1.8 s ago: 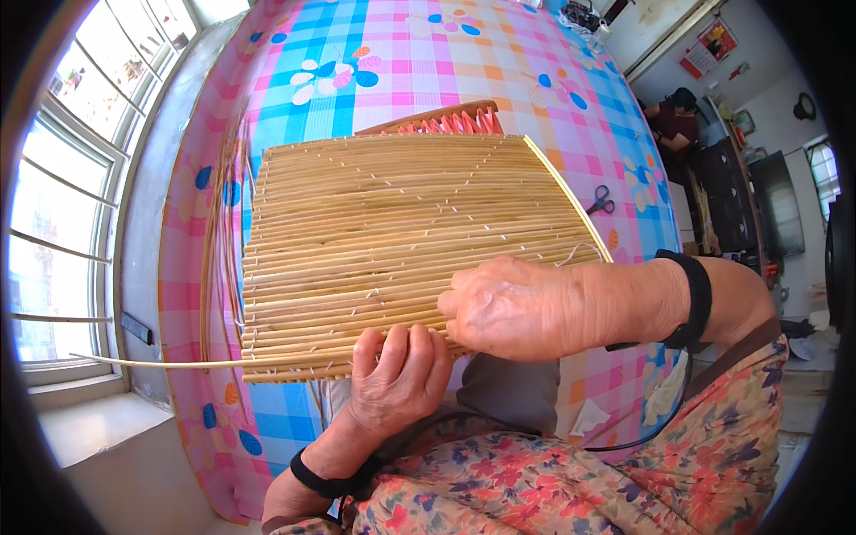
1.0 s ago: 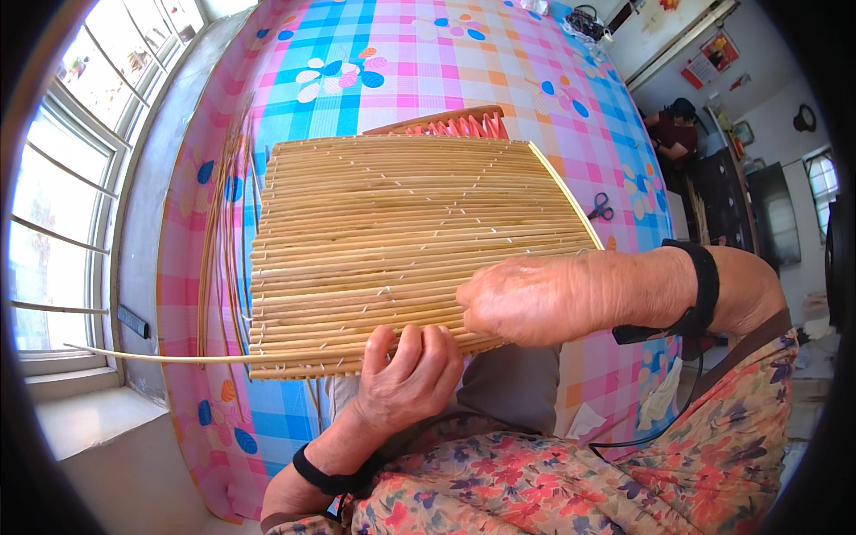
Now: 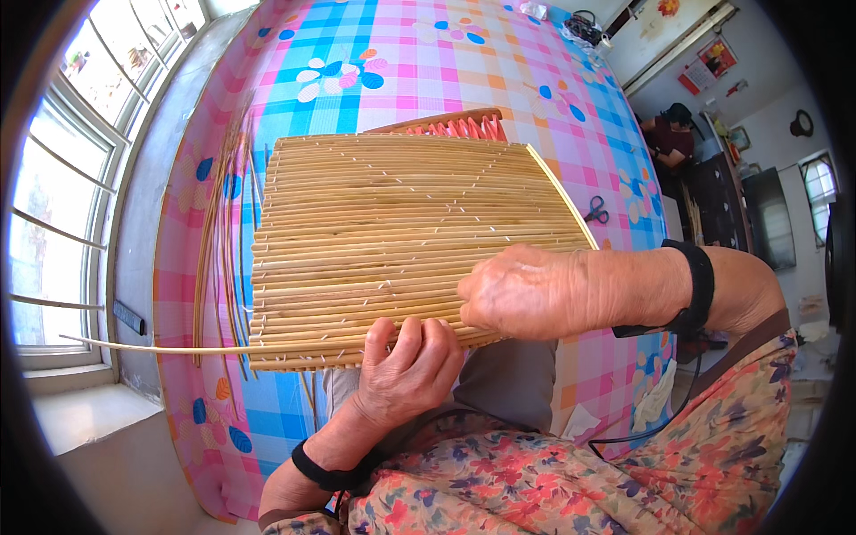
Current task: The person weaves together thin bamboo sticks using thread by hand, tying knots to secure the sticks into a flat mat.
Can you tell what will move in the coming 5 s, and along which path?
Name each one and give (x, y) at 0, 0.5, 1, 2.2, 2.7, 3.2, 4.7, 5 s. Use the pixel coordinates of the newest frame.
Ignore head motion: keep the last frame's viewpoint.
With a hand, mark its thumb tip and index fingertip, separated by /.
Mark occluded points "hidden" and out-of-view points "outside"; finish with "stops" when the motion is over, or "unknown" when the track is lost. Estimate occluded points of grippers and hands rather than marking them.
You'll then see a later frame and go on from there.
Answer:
woven bamboo mat: (412, 237) (411, 236) (411, 236) (417, 240) (416, 241) (428, 240) stops
left hand: (443, 345)/(443, 334) (445, 344)/(443, 333) (442, 345)/(444, 331) (410, 348)/(415, 329) (412, 353)/(412, 330) (412, 347)/(419, 322) stops
right hand: (498, 322)/(498, 317) (498, 327)/(500, 323) (506, 325)/(509, 319) (505, 327)/(504, 320) (497, 326)/(495, 321) (518, 314)/(515, 309) (506, 324)/(508, 319) (499, 328)/(500, 322)

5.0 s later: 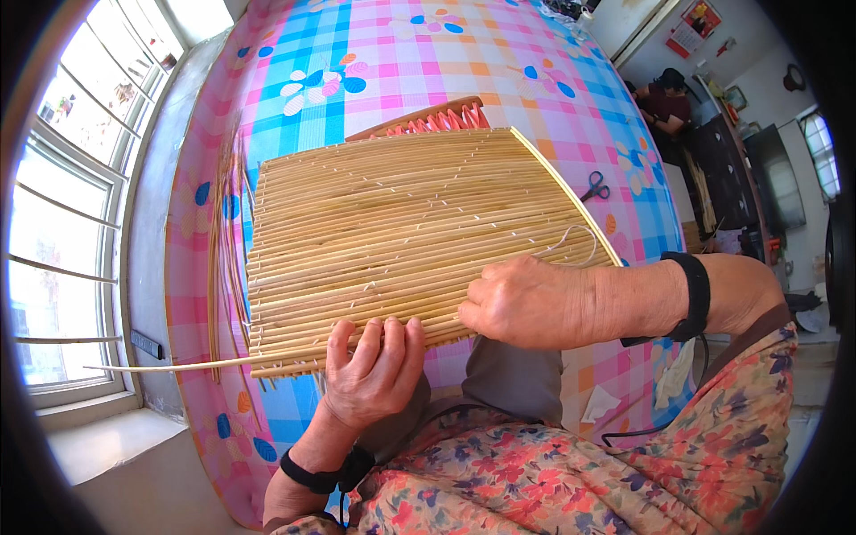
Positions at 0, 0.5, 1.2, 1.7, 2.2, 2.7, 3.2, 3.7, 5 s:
woven bamboo mat: (415, 237) (416, 237) (479, 209) (476, 188) (490, 159) (485, 190) (468, 220) (457, 237) (447, 229)
long thin bamboo stick: (281, 354) (280, 352) (267, 334) (258, 345) (243, 332) (295, 355) (310, 372) (311, 380) (302, 371)
white thread with needle: (566, 238) (552, 246) (556, 192) (543, 171) (426, 261) (499, 299) (483, 316) (518, 353) (565, 361)
left hand: (409, 345)/(411, 324) (409, 339)/(414, 320) (418, 290)/(426, 248) (426, 267)/(416, 224) (421, 233)/(405, 196) (453, 275)/(448, 242) (453, 314)/(450, 282) (451, 335)/(459, 305) (434, 343)/(441, 311)
right hand: (494, 319)/(493, 313) (457, 328)/(447, 312) (464, 300)/(454, 307) (440, 262)/(427, 258) (438, 341)/(442, 341) (594, 385)/(593, 383) (493, 348)/(483, 339) (561, 400)/(562, 389) (485, 371)/(482, 352)

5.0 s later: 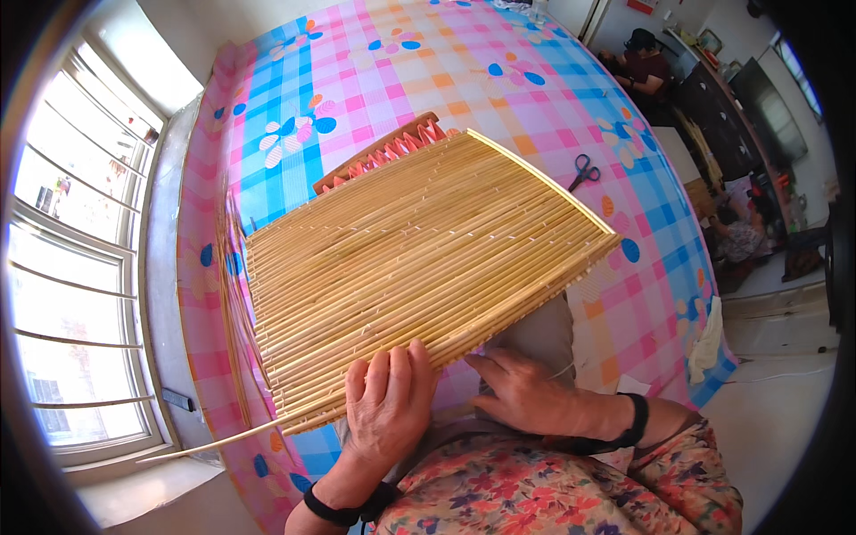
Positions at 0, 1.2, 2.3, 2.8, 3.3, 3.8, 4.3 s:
woven bamboo mat: (412, 261) (405, 258) (420, 255) (431, 258) (434, 254) (437, 254) (431, 250)
long thin bamboo stick: (297, 415) (305, 397) (303, 393) (287, 399) stops
white thread with needle: (562, 370) hidden (543, 370) (539, 366) stops
left hand: (420, 373)/(417, 343) (423, 396)/(421, 385) (436, 380)/(439, 338) (419, 361)/(435, 325) (433, 346)/(429, 319) stops
right hand: (479, 392)/(472, 374) (523, 387)/(505, 372) (454, 375)/(440, 366) (439, 352)/(425, 357) (428, 365)/(421, 367) (428, 386)/(433, 378) (434, 390)/(439, 384)

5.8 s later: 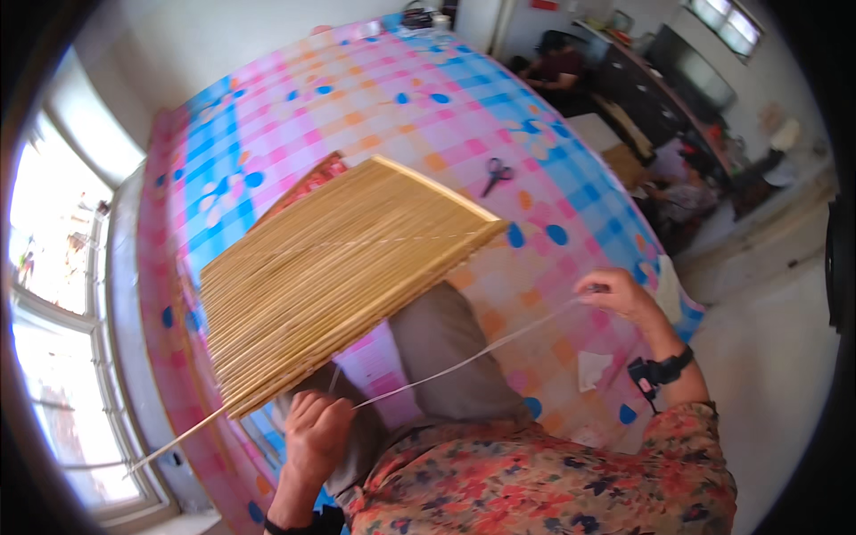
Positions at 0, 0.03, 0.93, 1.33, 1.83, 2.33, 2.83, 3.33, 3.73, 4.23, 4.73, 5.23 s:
woven bamboo mat: (337, 270) (337, 270) (337, 270) (308, 282) (307, 287) (309, 289) (310, 286) (309, 284) (308, 280) stops
long thin bamboo stick: (234, 401) (234, 401) (234, 401) (219, 412) (217, 397) (223, 390) (228, 396) (228, 395) (225, 395) (227, 389) (227, 386) (229, 380)
white thread with needle: (468, 358) (459, 354) (475, 362) (425, 391) (401, 376) (401, 367) (413, 372) (421, 371) (425, 370) (429, 370) (422, 367) (421, 364)
left hand: (336, 422)/(334, 417) (339, 422)/(337, 418) (364, 434)/(366, 423) (295, 402)/(286, 382) (300, 404)/(292, 382) (306, 403)/(298, 384) (321, 397)/(308, 375) (320, 395)/(308, 374) (316, 389)/(305, 371) stops
right hand: (564, 304)/(560, 294) (560, 307)/(555, 296) (580, 299)/(582, 295) (465, 396)/(461, 390) (361, 339)/(344, 327) (364, 314)/(347, 316) (348, 358)/(328, 343) (345, 355)/(332, 343) (342, 356)/(329, 345) (345, 356)/(330, 344) (347, 333)/(330, 330) (349, 336)/(338, 329)

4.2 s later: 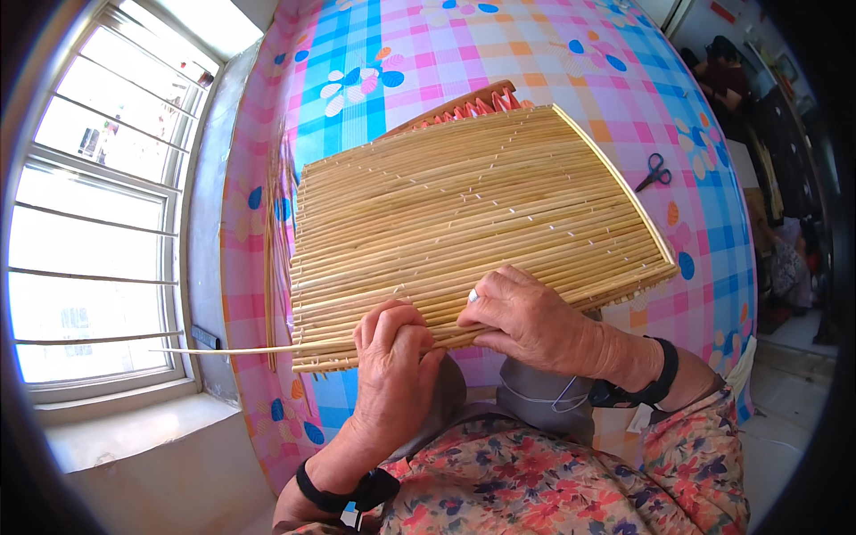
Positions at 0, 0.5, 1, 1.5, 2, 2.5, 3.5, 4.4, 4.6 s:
long thin bamboo stick: (324, 344) (326, 346) (329, 343) (297, 357) (319, 359) (323, 352) (322, 347) (327, 369) (326, 365)
left hand: (433, 355)/(428, 342) (436, 357)/(431, 342) (431, 359)/(429, 344) (376, 353)/(385, 333) (418, 367)/(416, 341) (421, 369)/(425, 346) (434, 358)/(433, 347) (436, 372)/(440, 352) (435, 373)/(438, 353)
right hand: (477, 340)/(467, 322) (493, 319)/(476, 310) (497, 327)/(487, 313) (495, 330)/(498, 320) (495, 336)/(495, 323) (493, 333)/(494, 321) (490, 335)/(490, 320) (500, 339)/(500, 321) (496, 340)/(497, 325)

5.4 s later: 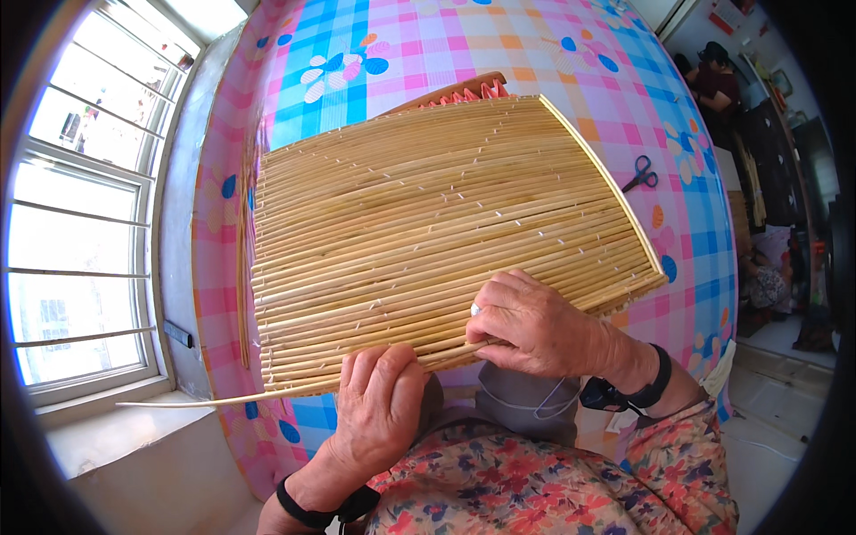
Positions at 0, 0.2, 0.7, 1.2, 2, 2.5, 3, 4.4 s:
woven bamboo mat: (441, 238) (442, 242) (439, 242) (435, 241) (432, 243) (452, 240) (454, 242) (388, 239)
long thin bamboo stick: (297, 388) (301, 395) (302, 395) (303, 401) (297, 388) (291, 392) (292, 393) (276, 360)
left hand: (422, 381)/(419, 365) (425, 384)/(423, 368) (421, 388)/(424, 370) (424, 390)/(431, 366) (426, 376)/(437, 353) (415, 375)/(429, 351) (413, 377)/(430, 352) (445, 396)/(444, 368)
right hand: (478, 353)/(482, 338) (481, 357)/(485, 342) (483, 359)/(487, 343) (483, 360)/(486, 344) (483, 349)/(488, 334) (506, 299)/(483, 295) (503, 328)/(495, 318) (517, 322)/(509, 310)

